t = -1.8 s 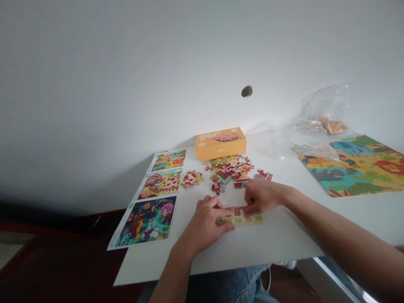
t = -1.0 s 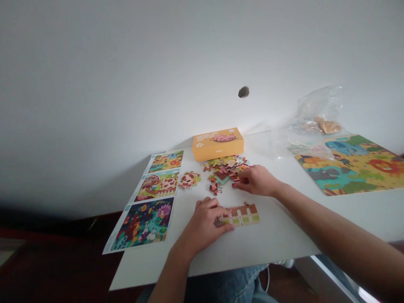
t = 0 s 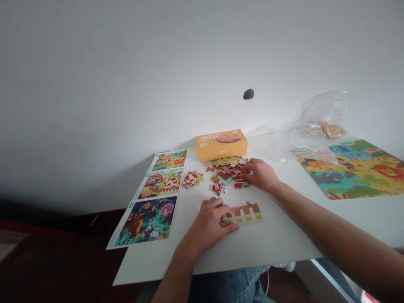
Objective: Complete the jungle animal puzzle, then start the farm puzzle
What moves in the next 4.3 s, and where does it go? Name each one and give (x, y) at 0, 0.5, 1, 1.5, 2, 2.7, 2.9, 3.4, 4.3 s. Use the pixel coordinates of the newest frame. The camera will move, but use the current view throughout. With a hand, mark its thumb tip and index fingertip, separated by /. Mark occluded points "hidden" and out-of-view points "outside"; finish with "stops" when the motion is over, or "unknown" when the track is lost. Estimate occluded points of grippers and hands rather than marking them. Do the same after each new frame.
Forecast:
single fence puzzle piece: hidden hidden hidden hidden hidden hidden (210, 168) (198, 163) (219, 210)
cow pattern puzzle piece: (192, 178) (192, 178) (192, 178) (192, 178) (192, 178) (203, 186) stops
left hand: (239, 229)/(235, 217) (238, 229)/(235, 216) (236, 231)/(232, 212) (229, 213)/(226, 199) (205, 194)/(206, 187) (208, 185)/(209, 180) (211, 169)/(210, 165) (201, 164)/(200, 163) (214, 209)/(216, 206)
right hand: (241, 175)/(241, 171) (243, 171)/(243, 171) (241, 174)/(238, 172) (240, 177)/(235, 172) (242, 169)/(242, 168) (246, 165)/(245, 165) (247, 164)/(246, 165) (243, 166)/(242, 169) (237, 210)/(243, 206)

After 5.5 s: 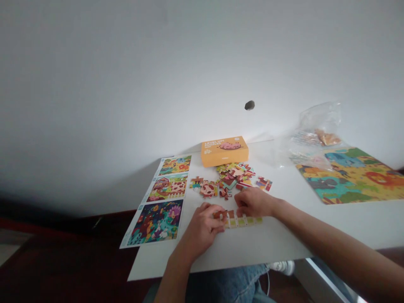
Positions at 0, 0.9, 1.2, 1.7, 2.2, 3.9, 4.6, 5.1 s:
joined fence puzzle pieces: (244, 219) (243, 218) (243, 217) (240, 212) (242, 212) (236, 225) (233, 225) (238, 221)
single fence puzzle piece: (222, 218) (219, 216) (219, 218) (217, 215) (221, 217) (220, 227) (220, 226) (222, 223)
left hand: (223, 226)/(228, 230) (212, 245)/(226, 217) (229, 259)/(228, 227) (225, 247)/(224, 219) (225, 248)/(225, 222) (236, 242)/(239, 222) (235, 244)/(238, 220) (235, 242)/(237, 219)
right hand: (239, 212)/(243, 209) (239, 250)/(230, 222) (240, 248)/(231, 223) (235, 245)/(237, 212) (225, 253)/(225, 218) (239, 219)/(239, 219) (215, 182)/(218, 177) (228, 178)/(234, 166)

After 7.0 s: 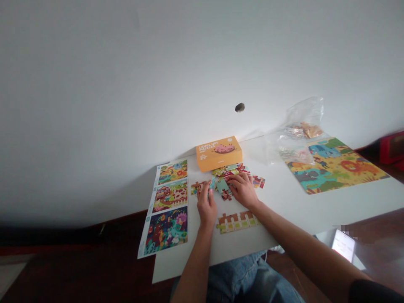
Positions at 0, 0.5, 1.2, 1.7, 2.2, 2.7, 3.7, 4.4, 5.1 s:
left hand: (211, 191)/(210, 181) (226, 197)/(224, 183) (219, 193)/(220, 189) (225, 194)/(224, 186) (219, 192)/(215, 183) (213, 191)/(213, 184) (213, 189)/(211, 183) (216, 190)/(213, 184) (219, 172)/(210, 175)
right hand: (230, 186)/(227, 183) (233, 185)/(229, 177) (236, 183)/(235, 172) (240, 179)/(237, 174) (231, 186)/(228, 175) (230, 186)/(226, 178) (224, 194)/(222, 187) (225, 195)/(222, 186) (232, 188)/(229, 187)

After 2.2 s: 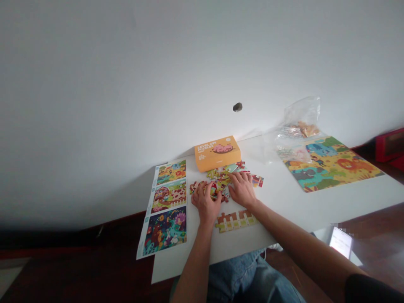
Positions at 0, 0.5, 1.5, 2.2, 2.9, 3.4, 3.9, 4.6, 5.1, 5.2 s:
left hand: (218, 192)/(213, 183) (212, 191)/(211, 183) (211, 189)/(209, 183) (215, 190)/(211, 184) (217, 172)/(209, 175) (224, 174)/(215, 168) (212, 168)/(212, 163) (214, 160)/(216, 155) (218, 172)/(219, 164) (225, 181)/(226, 171)
right hand: (229, 186)/(226, 175) (229, 186)/(224, 178) (223, 194)/(220, 187) (224, 194)/(220, 186) (231, 188)/(228, 187) (233, 183)/(229, 176) (234, 180)/(236, 169) (233, 182)/(230, 179) (233, 181)/(232, 172) (233, 181)/(232, 173)

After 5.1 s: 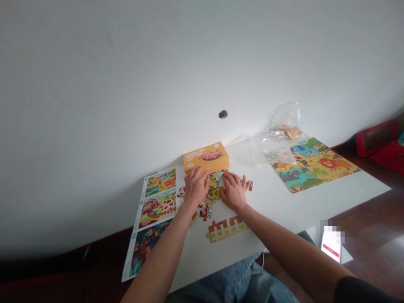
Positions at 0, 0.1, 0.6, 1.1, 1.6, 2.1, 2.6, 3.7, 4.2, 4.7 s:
joined fence puzzle pieces: (228, 228) (228, 228) (228, 228) (240, 228) (245, 229) (243, 229) (241, 229) (236, 230) stops
single fence puzzle piece: (214, 233) (214, 233) (214, 233) (223, 228) hidden hidden hidden hidden hidden hidden
pink and red puzzle piece: hidden hidden hidden hidden hidden hidden hidden (204, 234) (211, 237) (213, 238)
left hand: (207, 179)/(209, 171) (215, 188)/(216, 178) (219, 194)/(218, 184) (222, 202)/(226, 189) (236, 234)/(239, 215) (234, 239)/(235, 218) (235, 238)/(220, 218) (202, 237)/(199, 236) (212, 243)/(214, 230) (216, 242)/(216, 229)
right hand: (222, 187)/(221, 178) (223, 187)/(222, 179) (226, 189)/(227, 178) (238, 193)/(238, 180) (232, 190)/(234, 176) (234, 178)/(237, 171) (233, 186)/(235, 179) (234, 227)/(233, 218) stops

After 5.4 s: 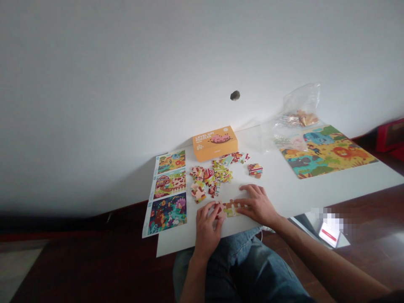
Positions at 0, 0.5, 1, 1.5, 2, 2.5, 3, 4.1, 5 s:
pink and red puzzle piece: (220, 212) (219, 212) (219, 210) (219, 212) (218, 214) (193, 188) (199, 195) (203, 199) (203, 199)
left hand: (220, 216)/(221, 204) (223, 216)/(222, 205) (221, 216)/(224, 205) (223, 216)/(223, 205) (220, 209)/(215, 198) (187, 185)/(184, 185) (201, 195)/(195, 192) (200, 201)/(201, 202) (200, 200)/(199, 195)

